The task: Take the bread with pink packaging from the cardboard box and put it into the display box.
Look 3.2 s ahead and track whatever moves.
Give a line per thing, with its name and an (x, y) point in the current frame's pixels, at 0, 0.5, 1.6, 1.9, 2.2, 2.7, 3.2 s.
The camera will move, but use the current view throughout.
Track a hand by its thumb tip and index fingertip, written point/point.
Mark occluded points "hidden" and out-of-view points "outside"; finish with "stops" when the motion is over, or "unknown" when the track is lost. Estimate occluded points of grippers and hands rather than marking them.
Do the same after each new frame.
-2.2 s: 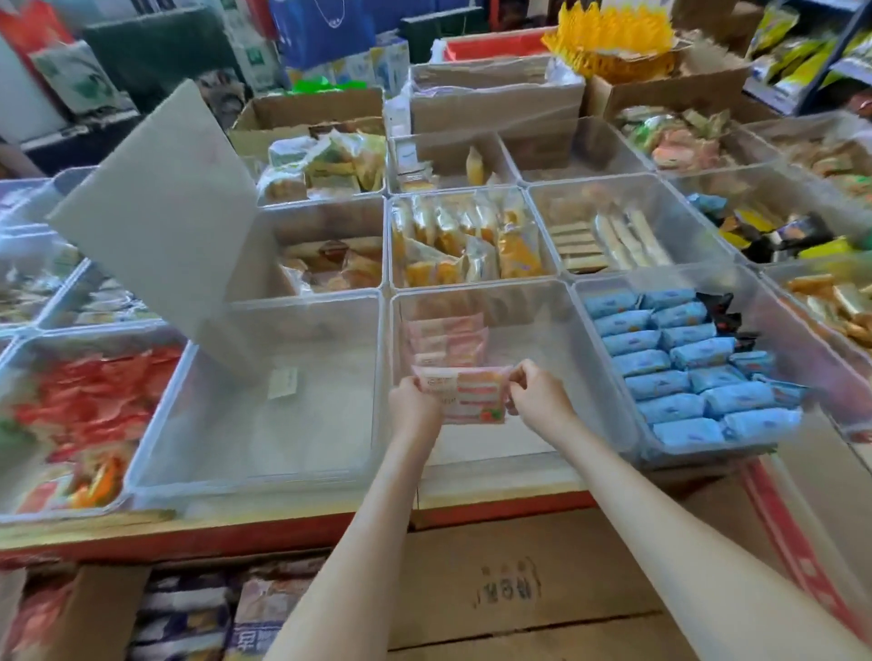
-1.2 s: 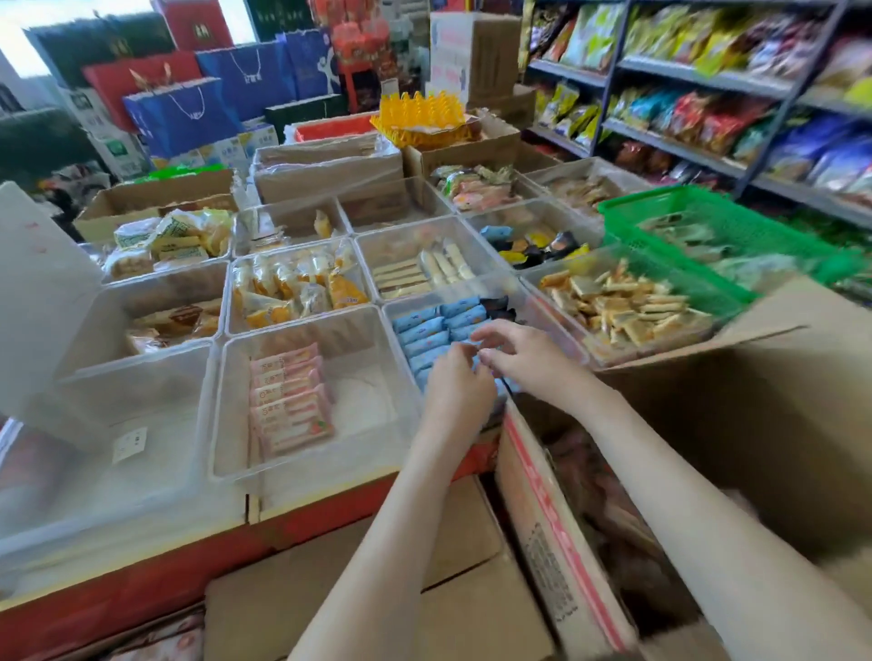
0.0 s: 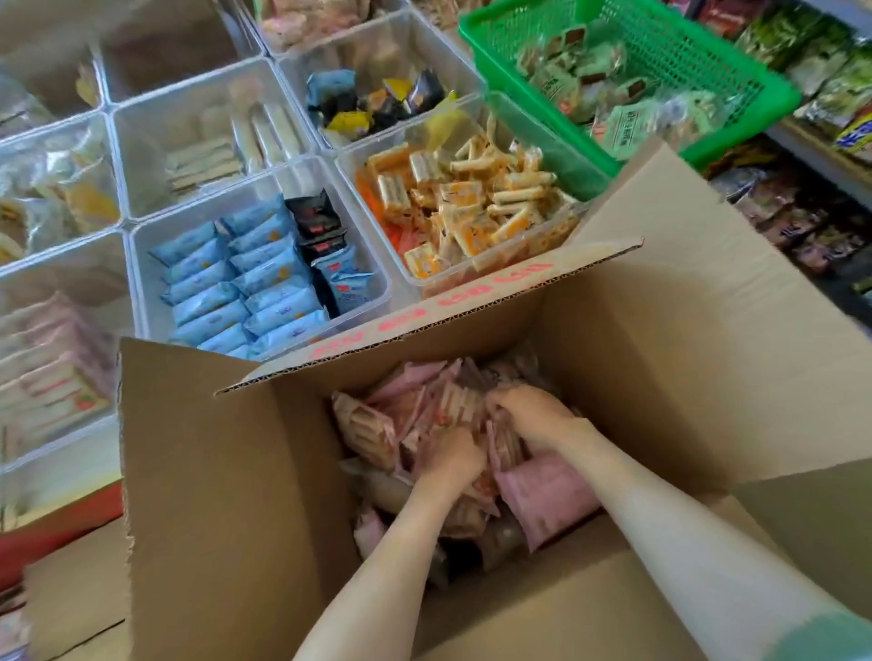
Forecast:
pink packaged bread: (501, 436) (514, 393) outside outside outside (71, 413) (53, 415)
left hand: (483, 426)/(480, 438) (519, 393)/(505, 377) outside outside outside (9, 427)/(44, 421) outside
right hand: (502, 413)/(491, 418) (515, 355)/(517, 365) outside outside outside (55, 402)/(36, 407) outside

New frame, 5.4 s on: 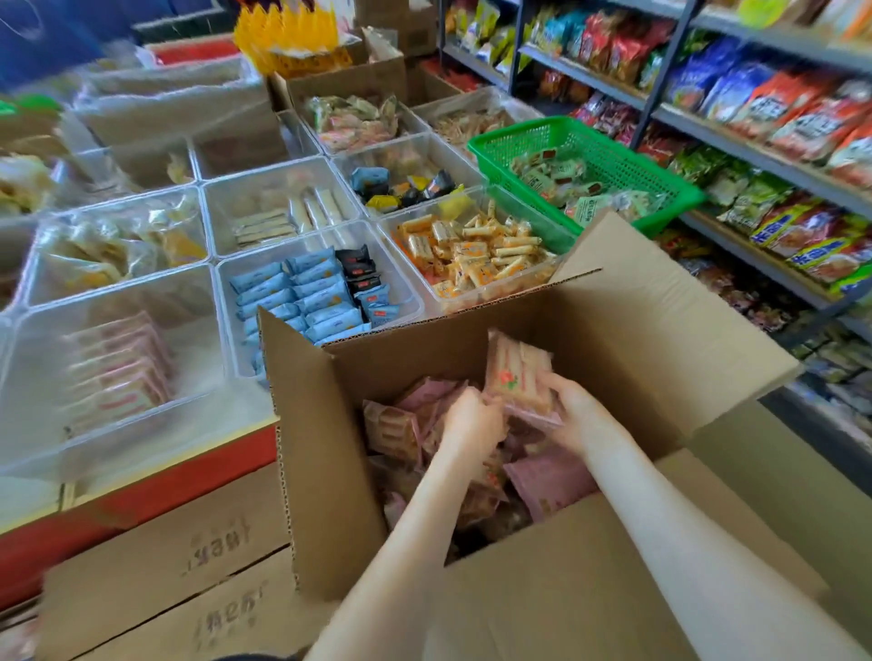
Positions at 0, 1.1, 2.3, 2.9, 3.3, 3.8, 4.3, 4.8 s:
pink packaged bread: (522, 380) outside (150, 402) (124, 428) (111, 428) stops
left hand: (497, 398)/(489, 403) outside (69, 403)/(81, 400) (58, 425)/(83, 426) (68, 377)/(75, 373) (362, 372)/(378, 354) (455, 444)/(438, 444) (438, 433)/(427, 443)
right hand: (535, 375)/(515, 377) outside (176, 391)/(179, 397) (124, 409)/(113, 411) (126, 358)/(139, 346) (395, 382)/(384, 369) (520, 460)/(517, 441) (481, 484)/(468, 413)

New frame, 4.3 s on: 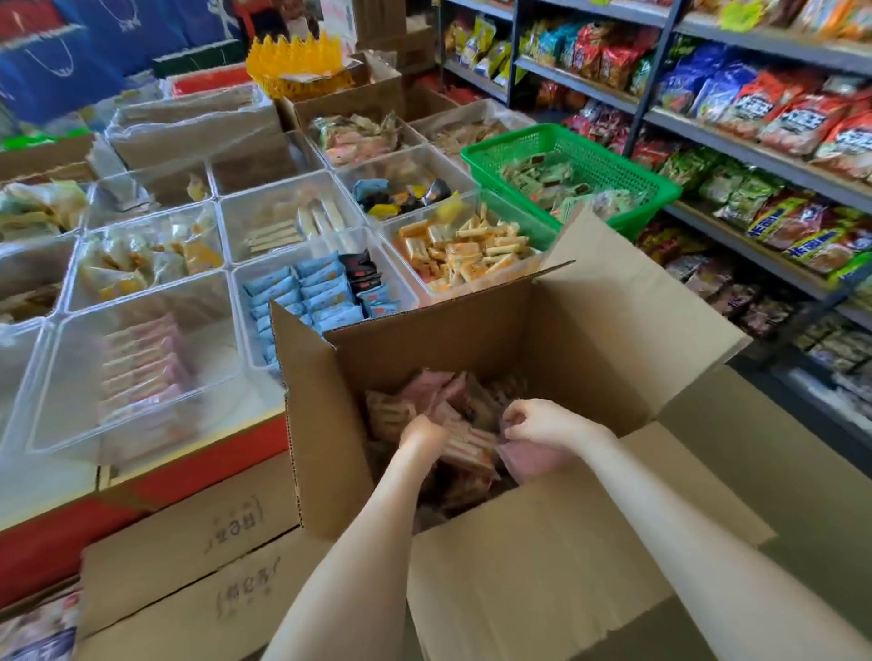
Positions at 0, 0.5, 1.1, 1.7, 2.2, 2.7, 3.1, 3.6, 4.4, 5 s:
pink packaged bread: (466, 447) (453, 434) (469, 406) (380, 423) (67, 413) (110, 402) (142, 417) (140, 424) stops
left hand: (445, 421)/(432, 424) (434, 419)/(425, 429) (460, 399)/(451, 400) (286, 429)/(299, 420) outside (35, 383)/(63, 396) (67, 430)/(84, 428) (98, 386)/(94, 373) (481, 437)/(477, 439) (512, 421)/(514, 437)
right hand: (503, 432)/(501, 418) (474, 464)/(463, 401) (475, 432)/(476, 399) (439, 375)/(436, 391) (113, 358)/(98, 371) (135, 364)/(122, 369) (156, 396)/(151, 401) (141, 368)/(145, 360) (548, 421)/(541, 417) (550, 415)/(535, 411)

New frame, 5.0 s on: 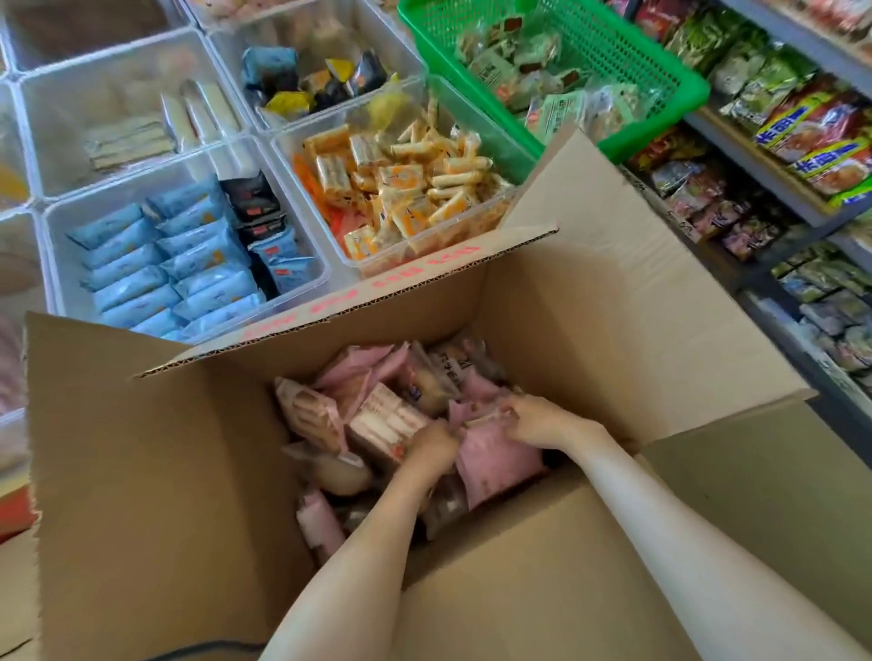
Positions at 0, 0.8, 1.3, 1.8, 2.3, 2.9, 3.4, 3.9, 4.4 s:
pink packaged bread: (496, 458) (434, 595) outside outside outside (43, 277) (39, 283) stops
left hand: (461, 423)/(462, 441) (396, 538)/(431, 560) outside outside outside outside outside (133, 355)/(156, 324) (399, 444)/(392, 420)
right hand: (508, 420)/(490, 407) (414, 624)/(431, 612) outside outside outside/(10, 248) (3, 311)/(54, 259) outside (297, 383)/(293, 371) (456, 395)/(442, 387)

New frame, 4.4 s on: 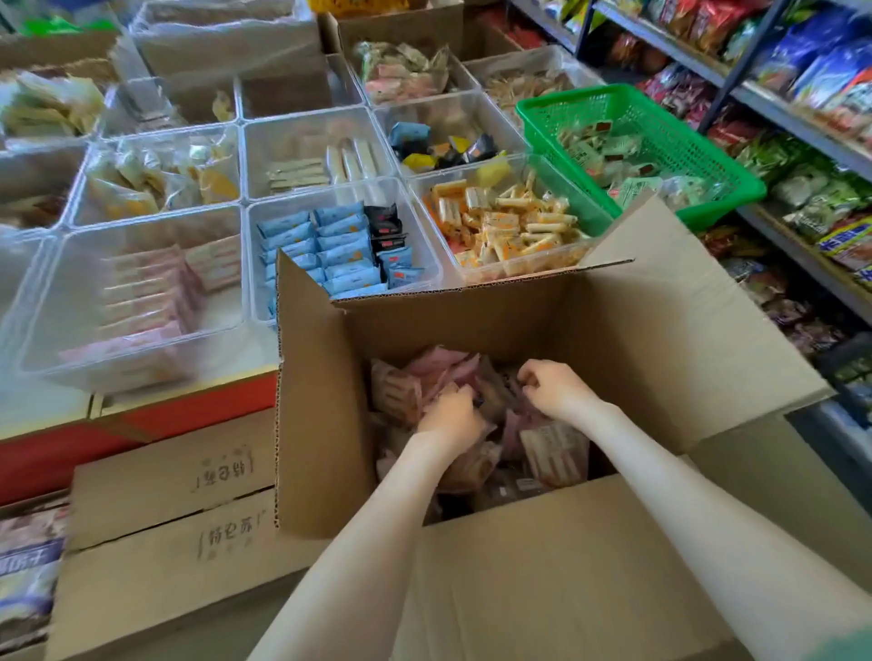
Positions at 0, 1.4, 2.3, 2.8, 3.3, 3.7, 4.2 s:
pink packaged bread: (461, 413) (459, 418) (85, 261) (197, 266) (215, 270) stops
left hand: (479, 409)/(472, 395) (397, 358)/(413, 395) (20, 267)/(55, 276) (169, 269)/(177, 264) (191, 270)/(187, 263) (179, 247)/(187, 240) (338, 284)/(333, 261)
right hand: (529, 382)/(516, 377) (537, 371)/(522, 362) (131, 215)/(138, 228) (224, 264)/(232, 251) (202, 280)/(234, 256) (202, 235)/(197, 215) (367, 260)/(352, 250)

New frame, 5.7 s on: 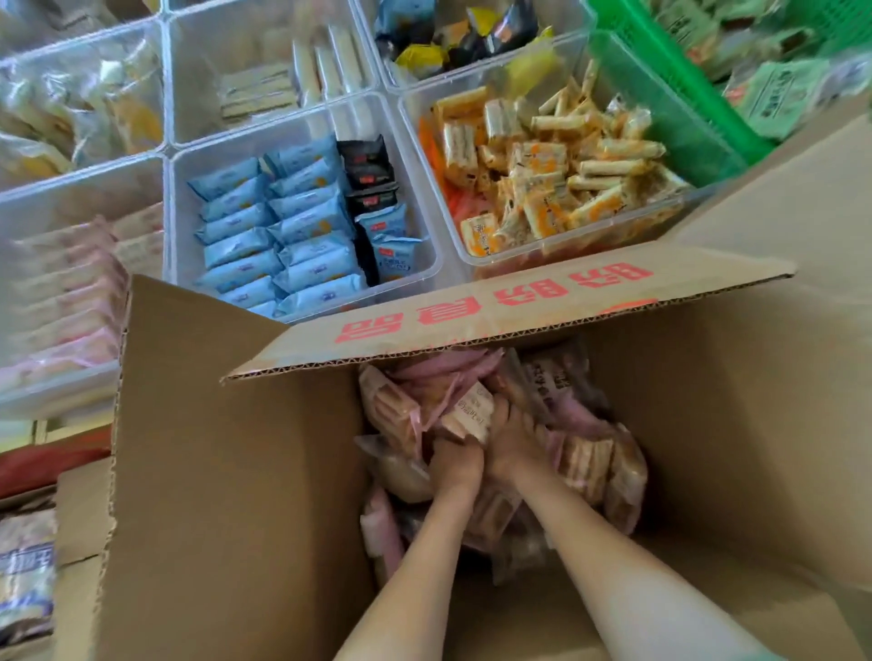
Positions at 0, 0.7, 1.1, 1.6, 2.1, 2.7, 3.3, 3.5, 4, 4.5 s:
pink packaged bread: (467, 413) (521, 560) (104, 619) outside (111, 276) (154, 278) stops
left hand: (462, 434)/(444, 437) (498, 592)/(583, 530) (105, 633)/outside outside (52, 270)/(59, 227) (83, 262)/(102, 253) (22, 274)/(48, 260) outside/(22, 330) (399, 530)/(386, 485) (417, 457)/(397, 414)
right hand: (472, 437)/(496, 394) (516, 646)/(500, 520) outside/(67, 552) outside (112, 233)/(79, 238) (179, 282)/(165, 228) (56, 269)/(74, 240) (80, 341)/(85, 301) (495, 542)/(490, 488) (413, 416)/(426, 416)

